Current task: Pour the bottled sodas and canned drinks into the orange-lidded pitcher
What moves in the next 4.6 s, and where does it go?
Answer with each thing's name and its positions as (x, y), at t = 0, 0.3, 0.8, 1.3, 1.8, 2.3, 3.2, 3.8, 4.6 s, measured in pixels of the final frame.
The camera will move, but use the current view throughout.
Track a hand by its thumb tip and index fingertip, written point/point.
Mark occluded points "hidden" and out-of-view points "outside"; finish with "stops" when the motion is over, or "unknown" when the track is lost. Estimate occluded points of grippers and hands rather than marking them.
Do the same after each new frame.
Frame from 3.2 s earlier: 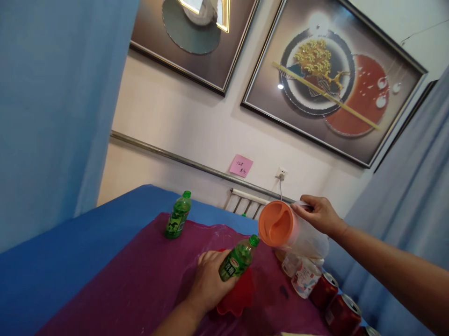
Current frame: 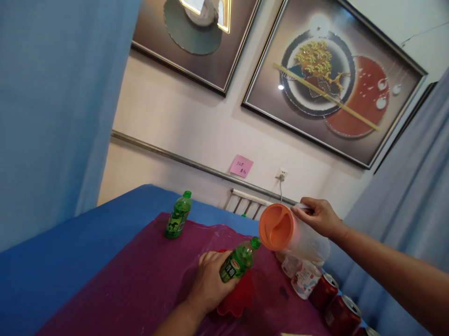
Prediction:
orange-lidded pitcher: (293, 236) (294, 236) (293, 236) (293, 237) (293, 238) (292, 239) (285, 244) (281, 248) (281, 248)
green plastic bottle: (238, 262) (237, 262) (238, 262) (238, 262) (238, 263) (238, 263) (229, 257) (231, 254) (277, 273)
left hand: (233, 279)/(235, 256) (233, 279)/(235, 256) (233, 279)/(235, 256) (233, 280)/(236, 256) (233, 280)/(236, 258) (232, 280)/(236, 257) (232, 265)/(225, 248) (237, 261)/(227, 246) (240, 280)/(239, 254)

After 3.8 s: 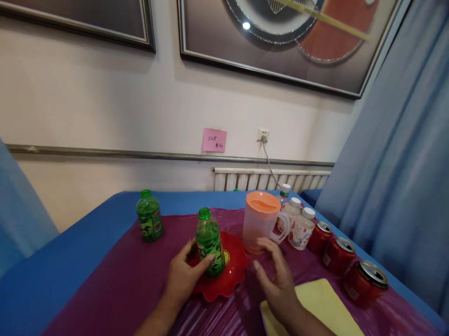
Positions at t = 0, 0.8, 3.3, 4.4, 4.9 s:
green plastic bottle: (210, 245) (259, 250) (315, 247) stops
green plastic bottle: (149, 217) (149, 217) (149, 217) (173, 213) (202, 235)
left hand: (213, 254)/(204, 238) (220, 270)/(216, 243) (107, 227)/(108, 228) (187, 221)/(176, 216) (208, 246)/(197, 233)
right hand: (259, 263)/(259, 244) (254, 262)/(265, 235) unknown

